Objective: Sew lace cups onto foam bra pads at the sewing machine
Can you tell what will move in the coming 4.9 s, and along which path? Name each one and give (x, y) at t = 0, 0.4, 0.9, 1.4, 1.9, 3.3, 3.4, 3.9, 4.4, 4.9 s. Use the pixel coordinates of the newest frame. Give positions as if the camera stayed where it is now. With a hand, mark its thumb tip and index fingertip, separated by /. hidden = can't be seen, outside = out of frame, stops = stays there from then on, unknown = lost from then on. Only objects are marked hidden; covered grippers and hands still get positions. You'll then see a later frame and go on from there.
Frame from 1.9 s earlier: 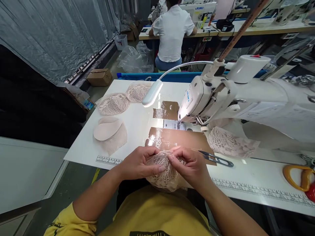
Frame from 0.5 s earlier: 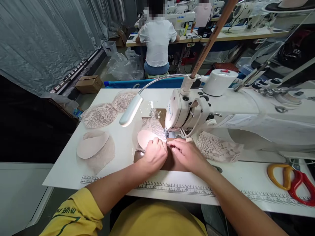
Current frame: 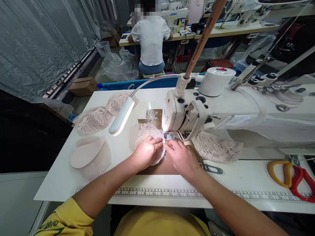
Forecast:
pale pink lace cup with foam pad: (145, 139) (148, 135) (148, 134) (154, 172) (158, 171) (148, 153) stops
left hand: (162, 147)/(166, 148) (164, 144)/(167, 143) (160, 141)/(163, 134) (154, 166)/(165, 166) (163, 156)/(167, 146) (155, 152)/(153, 157) (156, 155)/(156, 158) (162, 163)/(165, 159) (163, 160)/(166, 156) (161, 154)/(165, 147)
right hand: (172, 150)/(164, 145) (174, 148)/(165, 141) (176, 149)/(165, 143) (171, 151)/(163, 149) (174, 150)/(166, 146) (176, 165)/(168, 165) (177, 168)/(167, 165) (177, 169)/(165, 163) (179, 163)/(167, 159) (179, 163)/(169, 160)

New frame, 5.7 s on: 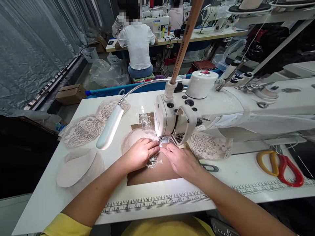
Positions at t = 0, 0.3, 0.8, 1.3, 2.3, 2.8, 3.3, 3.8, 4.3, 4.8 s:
pale pink lace cup with foam pad: (141, 143) (139, 139) (138, 137) (149, 164) (148, 154) (145, 145) (144, 142) stops
left hand: (153, 152)/(160, 146) (152, 148)/(160, 143) (151, 145)/(159, 139) (155, 153)/(154, 151) (153, 154)/(161, 148) (158, 152)/(161, 147) (157, 150)/(161, 145) (157, 154)/(160, 146) (155, 154)/(161, 148) (158, 152)/(161, 146)
right hand: (171, 154)/(162, 150) (171, 152)/(159, 144) (169, 149)/(160, 145) (170, 149)/(162, 145) (169, 150)/(160, 146) (169, 150)/(160, 144) (170, 152)/(160, 147) (169, 148)/(162, 143) (170, 151)/(160, 147) (169, 150)/(160, 144)

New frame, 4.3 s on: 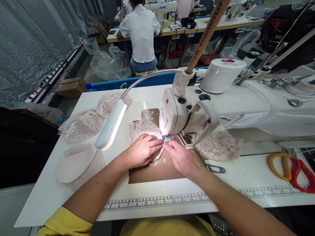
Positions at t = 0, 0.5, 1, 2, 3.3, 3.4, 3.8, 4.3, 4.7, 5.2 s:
pale pink lace cup with foam pad: (146, 136) (145, 138) (145, 139) (143, 136) (141, 133) (140, 131) (132, 126) stops
pale pink lace cup with foam pad: (80, 165) (80, 165) (80, 165) (80, 165) (80, 165) (80, 165) (80, 165) (83, 168) (127, 197) (155, 169)
left hand: (159, 152)/(165, 146) (162, 150)/(165, 144) (162, 159)/(159, 152) (160, 153)/(161, 149) (158, 144)/(162, 138) (156, 143)/(160, 136) (147, 133)/(151, 128) (80, 153)/(71, 151) (121, 187)/(122, 175) (147, 144)/(149, 146)
right hand: (174, 150)/(164, 145) (172, 149)/(164, 142) (174, 148)/(165, 142) (172, 151)/(164, 149) (174, 149)/(163, 142) (174, 149)/(163, 143) (173, 149)/(164, 144) (172, 151)/(165, 146) (173, 151)/(166, 146) (167, 164)/(165, 166)

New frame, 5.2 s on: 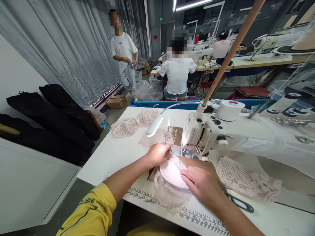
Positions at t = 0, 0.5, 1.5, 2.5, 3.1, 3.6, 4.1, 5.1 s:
pale pink lace cup with foam pad: (172, 178) (174, 184) (173, 177) (167, 166) (166, 164) (166, 163) (166, 162) (170, 155)
left hand: (169, 153)/(170, 156) (178, 171)/(181, 168) (179, 171)/(183, 157) (180, 170)/(182, 163) (179, 164)/(182, 159) (178, 166)/(186, 161) (179, 163)/(186, 159) (178, 161)/(184, 155)
right hand: (185, 175)/(182, 179) (187, 170)/(188, 176) (187, 167)/(185, 160) (193, 166)/(184, 161) (193, 166)/(184, 158) stops

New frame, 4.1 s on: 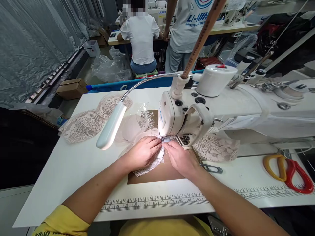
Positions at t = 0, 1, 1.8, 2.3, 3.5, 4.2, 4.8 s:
pale pink lace cup with foam pad: (145, 153) (147, 144) (146, 141) (147, 140) (147, 138) (145, 133) (148, 147)
left hand: (159, 152)/(164, 146) (157, 150)/(162, 141) (157, 152)/(164, 144) (159, 152)/(164, 143) (160, 152)/(164, 143) (157, 146)/(162, 139) (159, 154)/(155, 151)
right hand: (170, 149)/(162, 143) (171, 150)/(162, 143) (172, 150)/(163, 144) (172, 151)/(163, 148) (172, 155)/(164, 153) (172, 149)/(163, 145) (174, 150)/(165, 145)

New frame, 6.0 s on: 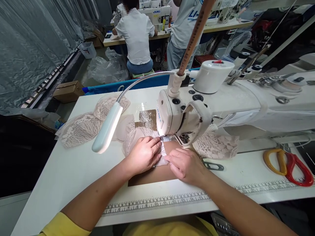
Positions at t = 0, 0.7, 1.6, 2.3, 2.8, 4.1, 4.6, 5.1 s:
pale pink lace cup with foam pad: (146, 144) (142, 139) (137, 140) (152, 169) (150, 177) (153, 190) (156, 188) (157, 190)
dark metal thread snips: (213, 166) (213, 166) (197, 166) (198, 162) (178, 159) (162, 160) (167, 161) (173, 153)
left hand: (161, 154)/(162, 143) (160, 149)/(162, 142) (147, 148)/(151, 150) (154, 155)/(154, 137) (156, 159)/(155, 156) (163, 169)/(152, 171) (150, 169)/(154, 162) (162, 169)/(154, 169)
right hand: (172, 160)/(166, 161) (173, 155)/(164, 153) (208, 167)/(196, 161) (212, 166)/(195, 156) (177, 160)/(168, 150) (159, 159)/(158, 160) (161, 164)/(164, 166) (166, 153)/(169, 158)

